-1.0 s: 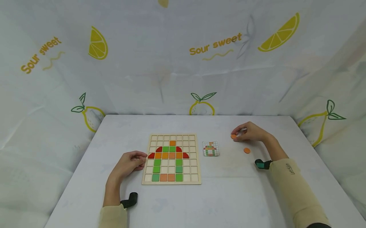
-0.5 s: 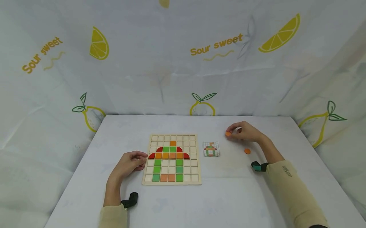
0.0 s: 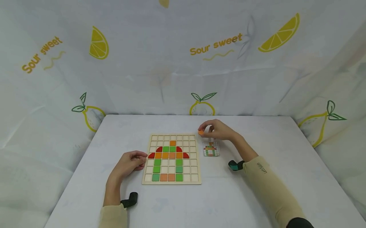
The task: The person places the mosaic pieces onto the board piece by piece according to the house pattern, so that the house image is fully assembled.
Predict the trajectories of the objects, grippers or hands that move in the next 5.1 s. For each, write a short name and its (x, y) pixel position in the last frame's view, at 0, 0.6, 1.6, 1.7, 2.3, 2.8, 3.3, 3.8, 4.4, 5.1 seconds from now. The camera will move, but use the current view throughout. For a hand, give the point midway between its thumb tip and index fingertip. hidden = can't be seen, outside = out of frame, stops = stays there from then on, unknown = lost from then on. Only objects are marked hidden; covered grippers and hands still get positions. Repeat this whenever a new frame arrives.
round orange mosaic piece: (201, 133) (175, 137) stops
round orange mosaic piece: (247, 151) (247, 151) (247, 151) (247, 151) (247, 151) (247, 151) (246, 150) (234, 144) (190, 135) (179, 137)
right hand: (204, 135) (178, 138) (192, 135) (196, 134) (224, 135) (247, 150) (251, 153) (237, 147) (193, 137) (188, 137)

